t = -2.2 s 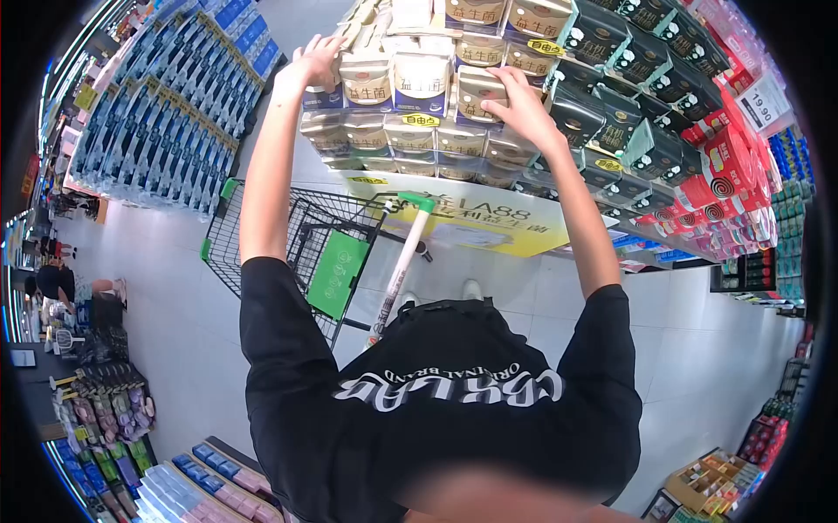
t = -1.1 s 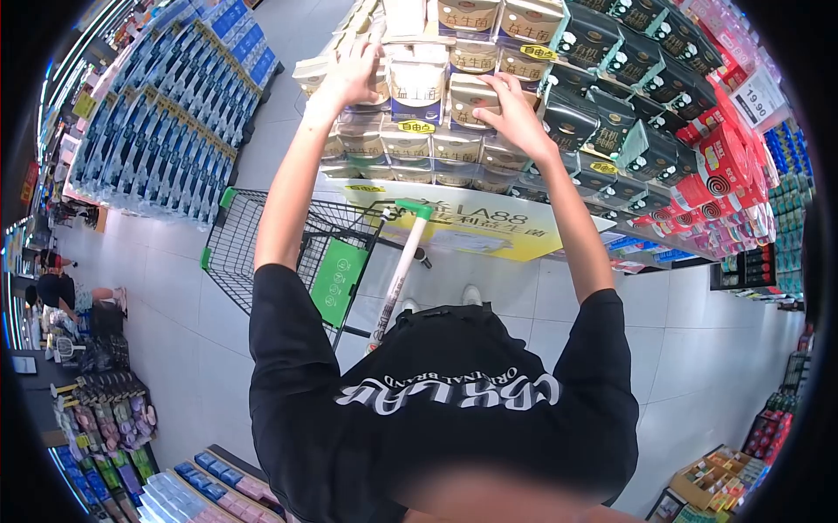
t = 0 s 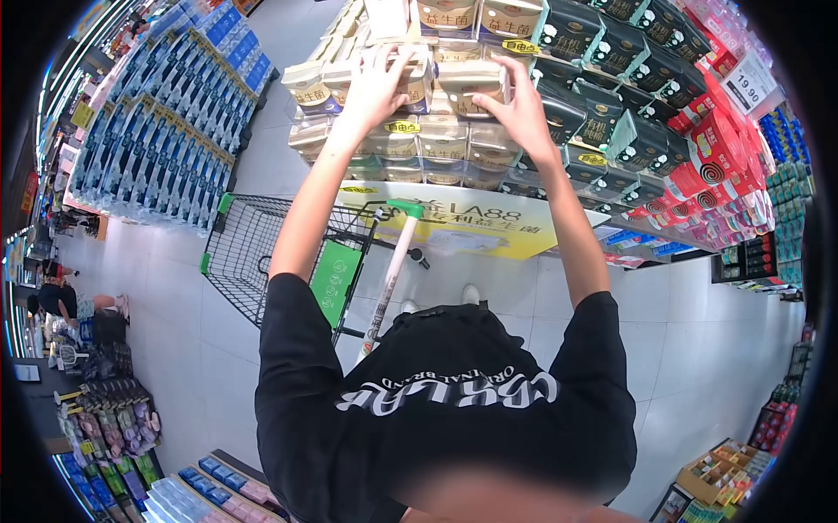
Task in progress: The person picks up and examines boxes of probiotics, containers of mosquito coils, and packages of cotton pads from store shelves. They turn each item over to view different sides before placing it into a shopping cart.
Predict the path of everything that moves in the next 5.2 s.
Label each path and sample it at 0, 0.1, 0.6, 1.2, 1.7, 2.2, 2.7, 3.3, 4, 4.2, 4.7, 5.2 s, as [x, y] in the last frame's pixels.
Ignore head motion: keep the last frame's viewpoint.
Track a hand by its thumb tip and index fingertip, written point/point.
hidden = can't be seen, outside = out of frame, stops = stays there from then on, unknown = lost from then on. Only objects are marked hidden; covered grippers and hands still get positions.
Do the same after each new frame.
gold probiotic pad package: [471, 89] [488, 75] [413, 203] [362, 250] [333, 264] stops
dark green cotton pad package: [560, 112] [560, 112] [560, 112] [560, 112] [554, 104] [531, 88] [399, 245] [324, 262] [376, 263] stops
red mosquito coil tub: [716, 144] [716, 144] [716, 144] [716, 144] [716, 144] [716, 144] [716, 144] [723, 150] [729, 156] [732, 160] [669, 242] [630, 275]
wire shopping cart with green trim: [301, 264] [301, 264] [301, 264] [301, 264] [301, 264] [301, 264] [301, 264] [301, 264] [374, 286] [390, 290] [611, 325] [611, 325]
left hand: [405, 94]/[410, 49] [421, 108]/[399, 53] [424, 224]/[396, 195] [372, 281]/[337, 243] [341, 271]/[324, 254] [413, 234]/[380, 196] [390, 286]/[362, 239] [340, 264]/[321, 247] [431, 308]/[416, 305] [447, 313]/[429, 305] [672, 282]/[658, 229] [642, 293]/[618, 250]
right hand: [474, 98]/[497, 60] [489, 83]/[522, 49] [426, 186]/[430, 158] [369, 262]/[379, 236] [544, 111]/[547, 76] [540, 73]/[527, 61] [380, 258]/[387, 225] [556, 233]/[567, 206] [715, 150]/[744, 158] [720, 163]/[748, 164] [687, 241]/[673, 227] [659, 260]/[642, 244]

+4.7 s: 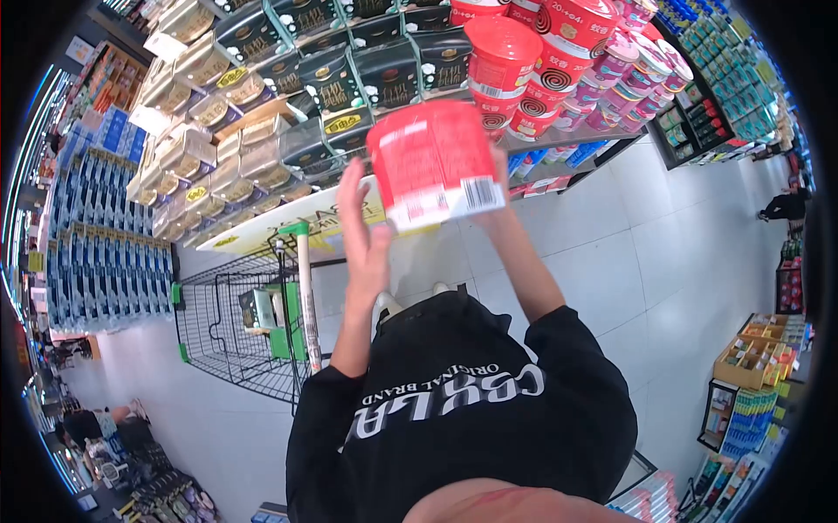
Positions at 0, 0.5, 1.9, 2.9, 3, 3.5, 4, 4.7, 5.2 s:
red mosquito coil tub: [435, 163] [410, 225] [283, 340] [321, 330] stops
pink and white mosquito coil tub: [676, 68] [676, 68] [676, 68] [676, 68] [676, 68] [675, 67] [709, 91] [702, 173] [669, 191]
wire shopping cart with green trim: [249, 324] [249, 324] [241, 316] [298, 306] stops
left hand: [390, 225]/[357, 170] [381, 252]/[355, 212] [280, 355]/[273, 359] [513, 266]/[503, 257] [509, 279]/[496, 269] [561, 214]/[550, 209] [682, 127]/[673, 115] [714, 168]/[694, 145] [670, 190]/[664, 183]
right hand: [488, 144]/[453, 139] [441, 190]/[427, 180] [325, 342]/[310, 341] [648, 242]/[651, 228] [662, 199]/[669, 181] [673, 78]/[686, 69] [719, 107]/[717, 90] [721, 163]/[699, 151] [703, 207]/[698, 166]

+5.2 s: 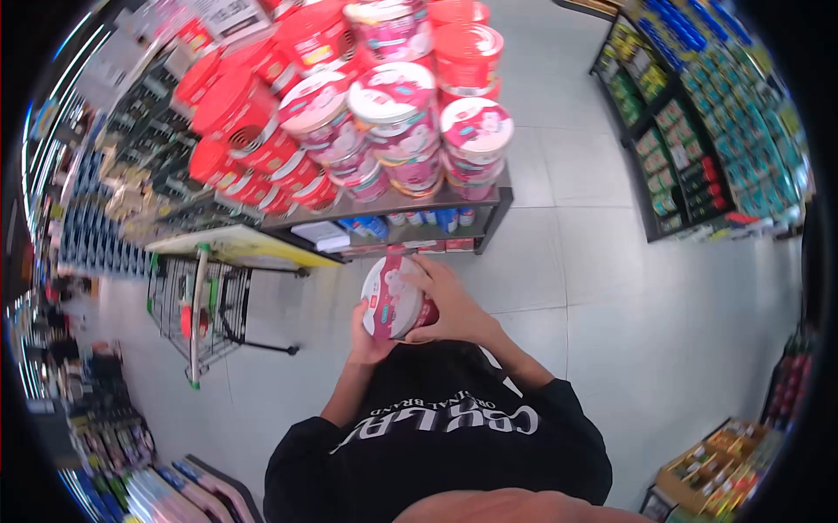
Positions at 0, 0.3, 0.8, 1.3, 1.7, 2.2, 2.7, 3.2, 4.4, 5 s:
dark green cotton pad package: [195, 284] [195, 284] [195, 284] [195, 284] [195, 284] [186, 298] [190, 297] [166, 273] [155, 194] [143, 201]
pink and white mosquito coil tub: [398, 297] [341, 324] [252, 363] [188, 369] [178, 327] [161, 333] stops
wire shopping cart with green trim: [196, 307] [196, 307] [196, 307] [185, 301] [176, 302] [153, 305] [135, 311] [116, 306] [134, 307] [122, 306]
left hand: [365, 298]/[396, 284] [313, 342]/[311, 334] [230, 388]/[241, 375] [166, 386]/[176, 377] [155, 334]/[167, 337] [156, 304]/[145, 299] [168, 303]/[159, 296] [139, 289]/[127, 275] [173, 303]/[170, 293] [188, 309]/[175, 298]
right hand: [409, 337]/[405, 273] [337, 305]/[337, 298] [221, 335]/[220, 328] [203, 299]/[196, 298] [199, 311]/[193, 309] [177, 320]/[173, 312] [166, 319]/[162, 313] [135, 278]/[141, 264] [142, 203]/[142, 186] [159, 319]/[157, 313]

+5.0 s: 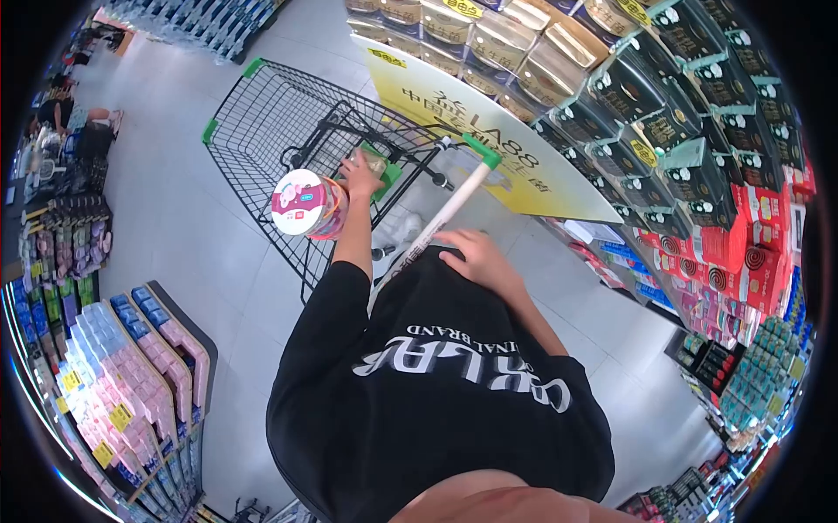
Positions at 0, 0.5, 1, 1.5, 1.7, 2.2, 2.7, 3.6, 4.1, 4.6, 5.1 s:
gold probiotic pad package: [368, 166] [425, 135] outside [538, 7] stops
pink and white mosquito coil tub: [308, 204] [308, 204] [307, 200] [317, 215] [315, 217] [419, 178] [504, 242] [567, 400] [620, 403] [727, 384] [749, 339]
left hand: [382, 187]/[357, 151] [439, 167]/[419, 116] [283, 195]/[255, 195] [298, 229]/[301, 224] [294, 231]/[301, 222] [358, 216]/[376, 184] [475, 261]/[465, 199] [607, 402]/[599, 392] [641, 393]/[639, 387] [690, 344]/[685, 341] [687, 356]/[681, 352]
right hand: [445, 257]/[439, 238] [479, 176]/[487, 146] outside [495, 103]/[509, 61] [458, 180]/[458, 150] [458, 200]/[460, 124] [550, 213]/[506, 189] [580, 423]/[571, 401] [624, 425]/[621, 405] [727, 404]/[724, 388] [742, 363]/[743, 356]

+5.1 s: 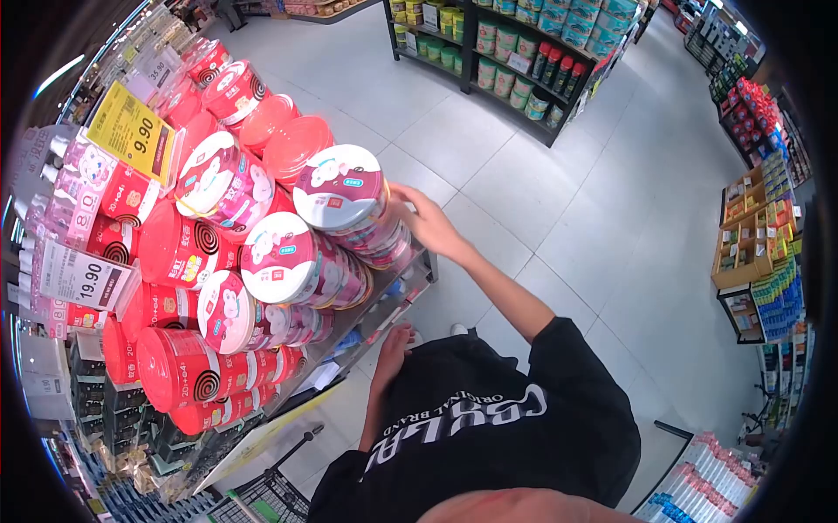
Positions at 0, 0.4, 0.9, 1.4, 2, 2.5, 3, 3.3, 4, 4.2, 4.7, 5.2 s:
red mosquito coil tub: outside outside outside outside outside outside outside outside outside outside [248, 517] outside
wire shopping cart with green trim: [262, 505] [262, 505] [262, 505] outside outside outside outside outside outside outside stops
left hand: [404, 331]/[409, 325] [433, 364]/[432, 357] [365, 456]/[361, 445] [280, 515]/[259, 518] outside outside outside outside outside outside [248, 517]/[238, 522] outside
right hand: [393, 204]/[390, 190] [484, 316]/[488, 315] [490, 415]/[492, 412] [431, 464]/[430, 459] [408, 506]/[407, 501] outside outside outside outside outside outside outside

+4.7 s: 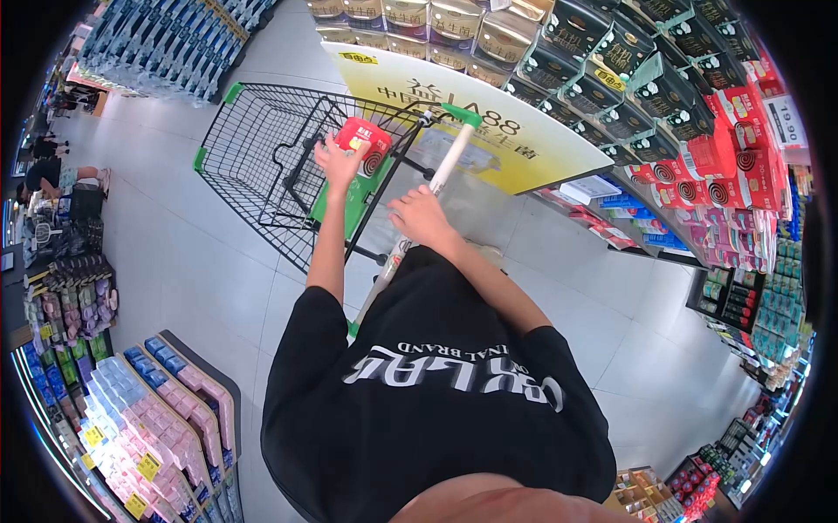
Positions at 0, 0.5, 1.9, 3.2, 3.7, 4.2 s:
gold probiotic pad package: outside outside outside [404, 91] [331, 162] [351, 168]
red mosquito coil tub: [363, 146] [354, 159] [755, 141] [748, 135] stops
left hand: [372, 149]/[328, 132] [352, 156]/[327, 145] [438, 216]/[426, 178] [403, 184]/[348, 151] [343, 179]/[318, 154] [369, 172]/[345, 152]
right hand: [391, 217]/[397, 211] [398, 214]/[396, 210] [730, 143]/[745, 156] [426, 86]/[430, 67] [425, 231]/[418, 205] [633, 52]/[651, 27]

